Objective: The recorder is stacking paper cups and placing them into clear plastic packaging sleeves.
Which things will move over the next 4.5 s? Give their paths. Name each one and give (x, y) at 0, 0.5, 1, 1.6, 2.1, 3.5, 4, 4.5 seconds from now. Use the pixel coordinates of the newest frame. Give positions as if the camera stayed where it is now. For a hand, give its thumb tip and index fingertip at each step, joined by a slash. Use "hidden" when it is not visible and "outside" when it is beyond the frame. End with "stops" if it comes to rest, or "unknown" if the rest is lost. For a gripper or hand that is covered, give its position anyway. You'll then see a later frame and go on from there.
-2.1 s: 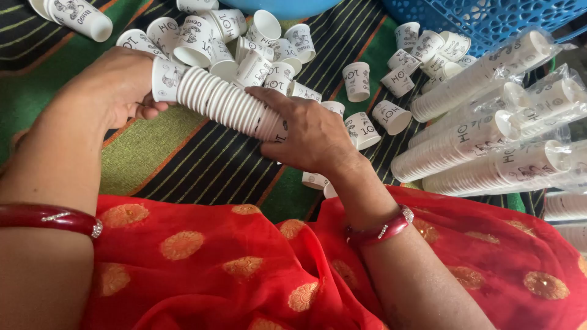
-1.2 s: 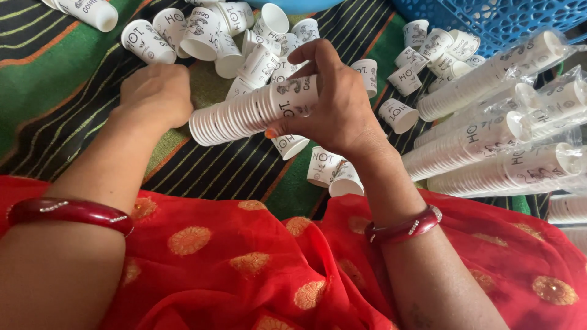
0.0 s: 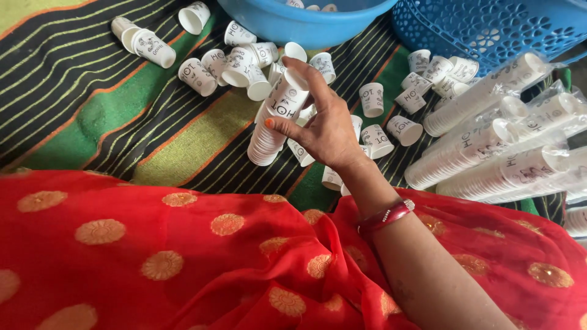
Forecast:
tall stack of white paper cups: (278, 117) (277, 115) (271, 117) (263, 118) stops
clear plastic sleeve: hidden hidden hidden (196, 105) (226, 89) (223, 127) (272, 152) (260, 160)
right hand: (267, 128)/(288, 60) (265, 125)/(285, 60) (256, 119)/(274, 63) (290, 55)/(286, 32) (249, 72)/(251, 60) (145, 134)/(212, 75) (259, 55)/(266, 52) (228, 139)/(243, 109)

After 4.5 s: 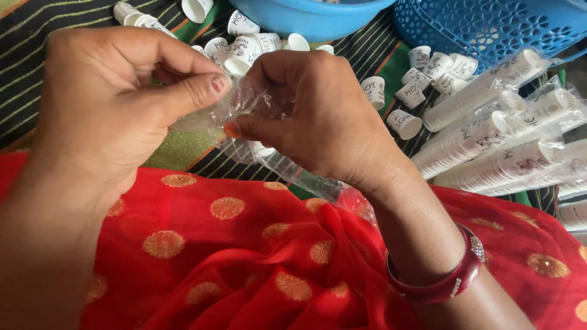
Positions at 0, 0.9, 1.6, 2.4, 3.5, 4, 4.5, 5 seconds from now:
clear plastic sleeve: (271, 151) (282, 147) (200, 101) (192, 82) (121, 140) (123, 102) (162, 50) (163, 21)
left hand: (223, 81)/(214, 71) (196, 36)/(210, 47) outside/(70, 21) outside (175, 54)/(192, 44) (232, 41)/(245, 37) (261, 8)/(274, 7) outside/(269, 4)
right hand: (239, 128)/(254, 98) (241, 107)/(251, 97) (320, 152)/(306, 152) (332, 134)/(318, 123) (275, 63)/(276, 33) (276, 55)/(268, 71) (337, 19)/(317, 27) (324, 23)/(310, 50)

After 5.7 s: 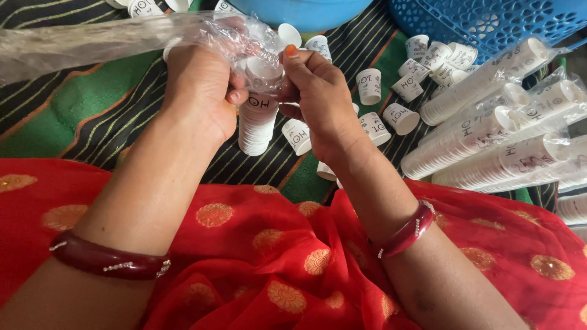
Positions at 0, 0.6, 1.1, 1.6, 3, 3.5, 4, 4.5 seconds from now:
tall stack of white paper cups: (259, 108) (259, 108) (259, 108) (259, 108) (259, 108) (255, 91) (265, 82) (262, 86)
clear plastic sleeve: (138, 41) (142, 52) (141, 66) (139, 47) (247, 62) (250, 61) (258, 63) (258, 69)
left hand: (239, 34)/(237, 27) (232, 52)/(225, 51) (226, 71)/(228, 63) (226, 80)/(229, 67) (236, 119)/(231, 113) (165, 50)/(214, 61) (292, 99)/(242, 47) (274, 125)/(256, 96)
right hand: (292, 52)/(281, 68) (287, 62)/(282, 83) (279, 79)/(275, 94) (276, 92)/(273, 110) (273, 132)/(281, 134) (244, 143)/(271, 89) (245, 137)/(244, 106) (263, 155)/(264, 88)

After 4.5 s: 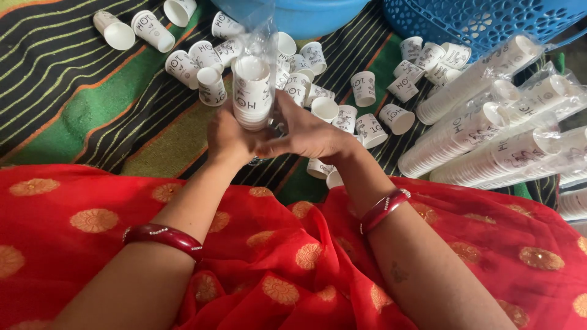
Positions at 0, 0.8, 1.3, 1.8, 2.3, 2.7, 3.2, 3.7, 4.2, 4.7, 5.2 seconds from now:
tall stack of white paper cups: (252, 103) (250, 105) (200, 83) (209, 104) (240, 95) (255, 99) (243, 107) (238, 125) (239, 128) (199, 129) (208, 52)
clear plastic sleeve: (254, 82) (249, 98) (196, 80) (200, 102) (240, 95) (258, 97) (243, 104) (238, 123) (239, 128) (199, 129) (211, 53)
left hand: (272, 133)/(254, 106) (251, 109)/(235, 51) (234, 87)/(224, 85) (198, 76)/(216, 98) (248, 120)/(240, 62) (278, 112)/(277, 84) (251, 57)/(251, 59) (256, 57)/(249, 48) (239, 72)/(229, 62) (174, 91)/(172, 92) (142, 26)/(159, 25)
right hand: (261, 162)/(260, 100) (236, 135)/(250, 97) (242, 147)/(248, 105) (255, 100)/(251, 89) (278, 76)/(284, 78) (278, 85)/(285, 77) (248, 117)/(252, 67) (242, 110)/(244, 87) (250, 94)/(240, 100) (210, 136)/(226, 97) (268, 96)/(288, 36)

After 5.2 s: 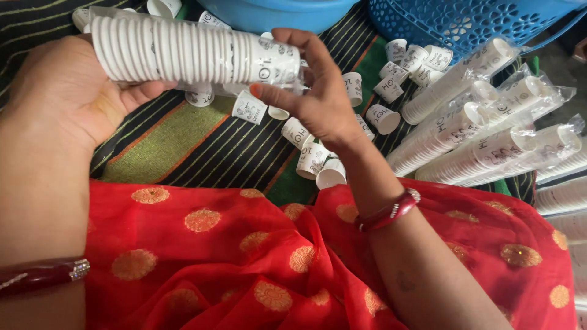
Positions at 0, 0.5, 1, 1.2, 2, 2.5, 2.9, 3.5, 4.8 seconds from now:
tall stack of white paper cups: (194, 53) (441, 37) (438, 86) (437, 106) (404, 138) (407, 143) stops
clear plastic sleeve: (197, 55) (446, 38) (443, 84) (441, 104) (404, 138) (408, 143) (413, 142) stops
white printed paper cup: (249, 106) (249, 106) (250, 103) (201, 104) (147, 118) stops
white printed paper cup: (297, 132) (297, 132) (272, 124) (217, 129) (210, 132) stops
white printed paper cup: hidden hidden (292, 140) (246, 139) (239, 140) (237, 141) stops
white printed paper cup: hidden hidden (306, 123) (247, 114) stops
left hand: (125, 26)/(144, 25) (323, 140)/(332, 144) (334, 150)/(332, 147) (285, 143)/(288, 133) (281, 142)/(282, 133) (287, 147)/(291, 134) (284, 153)/(289, 136) (271, 159)/(267, 133) (193, 64)/(174, 66)
right hand: (255, 98)/(274, 40) (519, 28)/(519, 13) unknown

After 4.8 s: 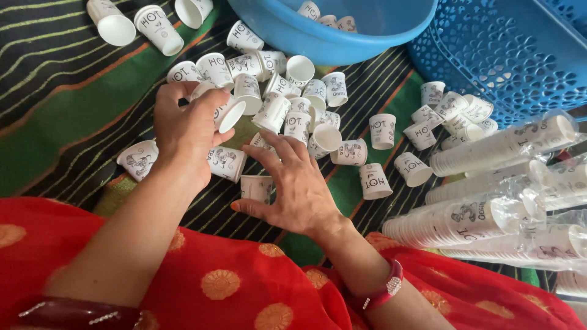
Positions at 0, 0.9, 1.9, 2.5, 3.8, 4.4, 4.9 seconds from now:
white printed paper cup: (139, 159) (139, 159) (139, 159) (139, 159) (247, 98) (257, 106) (270, 115)
white printed paper cup: (257, 189) (293, 135) (276, 135) (290, 120) (298, 117) (301, 112) (300, 112)
white printed paper cup: (220, 108) (233, 111) (260, 129) (280, 119) (288, 116) (293, 111) (295, 111)
left hand: (223, 90)/(199, 85) (246, 100)/(224, 92) (281, 117)/(275, 118) (178, 158)/(119, 95) (228, 72)/(250, 76) (238, 84)/(260, 82) (251, 101)/(267, 93)
right hand: (238, 206)/(246, 147) (285, 130)/(286, 139) (274, 142)/(259, 135) (287, 130)/(277, 127) (299, 120)/(287, 122) (304, 116)/(290, 113) (301, 119)/(283, 119)

